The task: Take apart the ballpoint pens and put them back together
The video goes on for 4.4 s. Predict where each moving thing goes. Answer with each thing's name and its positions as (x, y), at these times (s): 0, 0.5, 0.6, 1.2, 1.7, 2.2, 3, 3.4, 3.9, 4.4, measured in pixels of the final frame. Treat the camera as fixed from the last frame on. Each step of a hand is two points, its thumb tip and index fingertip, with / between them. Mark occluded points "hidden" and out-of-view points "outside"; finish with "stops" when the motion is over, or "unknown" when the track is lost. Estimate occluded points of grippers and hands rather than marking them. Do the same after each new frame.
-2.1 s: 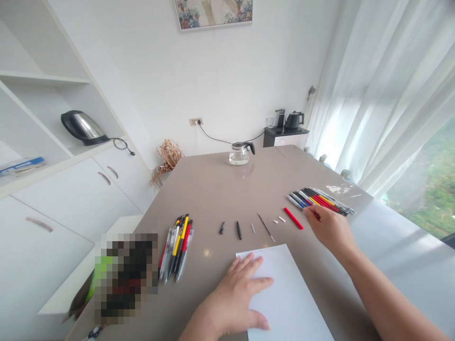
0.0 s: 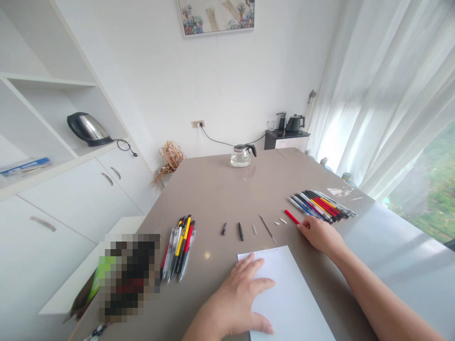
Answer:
red pen barrel: (293, 218) (292, 212) (292, 210) (262, 257) (253, 253) (260, 267) (260, 269) (258, 257) stops
longer white plastic pen plunger: (283, 221) (283, 221) (283, 221) (283, 221) (283, 221) (282, 221) (288, 217) (280, 232) hidden hidden
left hand: outside/(275, 284) (274, 336)/(274, 283) (274, 335)/(274, 282) (267, 274)/(268, 257) (255, 262)/(258, 262) (257, 269)/(261, 262) (256, 270)/(262, 262) (254, 263)/(260, 257) stops

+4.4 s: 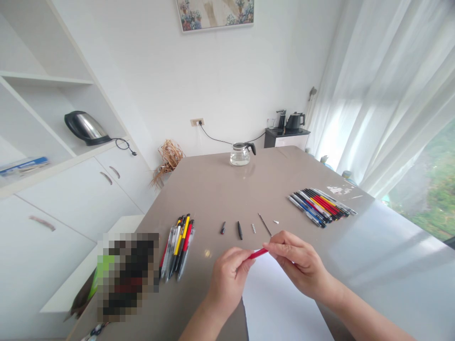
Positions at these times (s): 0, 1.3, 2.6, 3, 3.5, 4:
red pen barrel: (257, 254) (247, 245) (238, 245) (235, 244) (237, 244) (254, 249)
short white plastic pen cam: (277, 222) hidden hidden hidden hidden (276, 232)
left hand: (251, 261)/(258, 255) (249, 256)/(251, 255) (239, 247)/(243, 250) (235, 246)/(239, 247) (238, 247)/(242, 249) (251, 257)/(254, 259)
right hand: (279, 257)/(265, 248) (284, 225)/(279, 228) (291, 220)/(287, 218) (291, 220)/(286, 218) (290, 220)/(286, 218) (282, 235)/(280, 232)

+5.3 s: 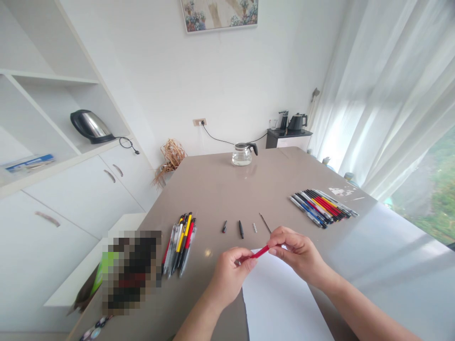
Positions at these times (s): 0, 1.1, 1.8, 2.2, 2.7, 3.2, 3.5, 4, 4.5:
red pen barrel: (259, 254) (243, 244) (246, 250) (250, 255) (251, 254) (252, 250) stops
thin ink refill: (267, 225) (267, 226) (271, 225) (287, 216) (276, 242) (270, 238) (266, 238) stops
left hand: (255, 258)/(258, 259) (247, 250)/(247, 253) (248, 255)/(249, 253) (248, 256)/(253, 253) (252, 256)/(256, 255) (251, 255)/(256, 255) (251, 255)/(256, 255) stops
right hand: (273, 250)/(269, 251) (273, 232)/(271, 230) (287, 233)/(279, 234) (285, 224)/(283, 227) (273, 249)/(269, 254) (268, 244)/(263, 249) (268, 243)/(262, 239) (268, 240)/(268, 246) (267, 239)/(267, 248)

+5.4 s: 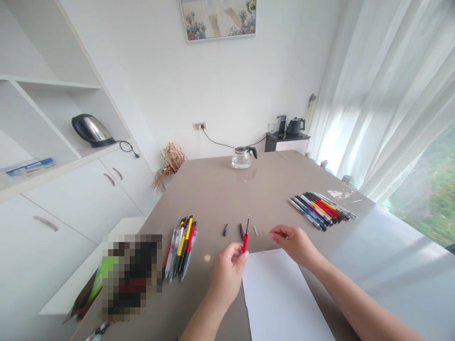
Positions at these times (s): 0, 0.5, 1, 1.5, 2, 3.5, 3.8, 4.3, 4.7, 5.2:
red pen barrel: (245, 245) (245, 244) (246, 245) (249, 247) (251, 248) (249, 247) (249, 247) (246, 245) (237, 239) (238, 239)
thin ink refill: (247, 230) (248, 229) (249, 230) (253, 232) (256, 234) (252, 233) (252, 233) (249, 232) (237, 224) (238, 224)
small metal spring: (256, 230) (255, 231) (260, 222) (268, 209) (265, 212) (255, 223) (256, 222) (252, 221) (236, 215) (237, 215)
left hand: (247, 253)/(248, 252) (245, 253)/(247, 253) (246, 253)/(248, 255) (249, 256)/(251, 256) (251, 257)/(252, 258) (250, 255)/(251, 256) (250, 255)/(252, 255) (248, 253)/(249, 251) (240, 247)/(240, 244) (240, 248)/(241, 245)
right hand: (272, 236)/(271, 240) (257, 228)/(262, 232) (262, 224)/(260, 225) (272, 205)/(270, 206) (267, 210)/(266, 212) (255, 223)/(254, 227) (256, 222)/(255, 226) (253, 230)/(251, 227) (253, 230)/(257, 236) (241, 234)/(246, 236)

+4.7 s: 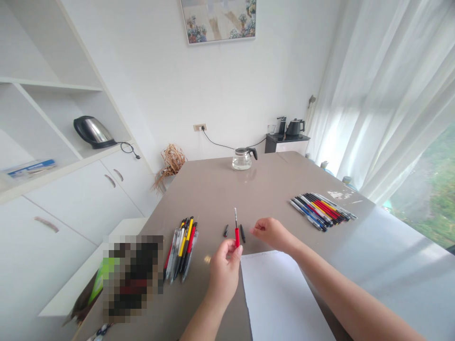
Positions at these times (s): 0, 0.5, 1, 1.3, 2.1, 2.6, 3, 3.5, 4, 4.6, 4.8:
red pen barrel: (237, 240) (238, 240) (246, 244) (252, 248) (252, 249) (248, 246) (249, 246) (246, 245) stops
thin ink refill: (237, 224) (238, 224) (247, 229) (256, 233) (257, 234) hidden hidden hidden hidden hidden hidden
small metal spring: (236, 216) (238, 216) (248, 220) (258, 226) (259, 226) hidden hidden hidden hidden hidden hidden
black tapered pen grip: (242, 233) (242, 230) (273, 200) (274, 203) (265, 211) (255, 223) stops
left hand: (240, 248)/(240, 244) (240, 249)/(241, 245) (247, 253)/(248, 252) (252, 256)/(254, 256) (253, 256)/(254, 256) (250, 254)/(250, 253) (250, 254)/(250, 252) (248, 252)/(248, 251) (245, 251)/(246, 252) (245, 249)/(249, 249) (246, 249)/(249, 249)
right hand: (252, 230)/(257, 237) (241, 235)/(246, 237) (274, 201)/(273, 204) (275, 204)/(275, 206) (266, 213)/(268, 215) (256, 225)/(257, 226) (255, 225)/(256, 227) (255, 226)/(255, 231) (254, 227)/(254, 233) (256, 225)/(253, 221) (262, 214)/(254, 224)

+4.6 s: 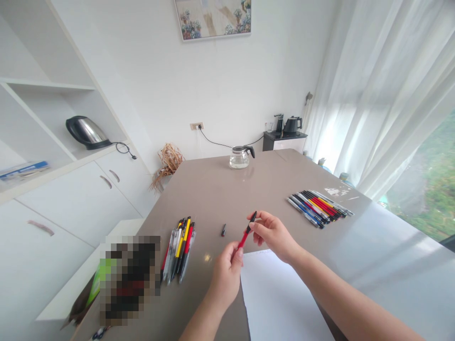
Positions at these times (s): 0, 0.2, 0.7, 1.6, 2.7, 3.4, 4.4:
red pen barrel: (242, 243) (242, 243) (237, 241) (228, 236) stops
black tapered pen grip: (251, 223) (252, 224) (251, 224) (247, 226) (251, 232) stops
right hand: (252, 224)/(249, 221) (259, 214)/(251, 223) (260, 214)/(257, 218) (255, 220)/(255, 229) (255, 219)/(266, 241) (257, 222)/(268, 243) (254, 221)/(265, 237)

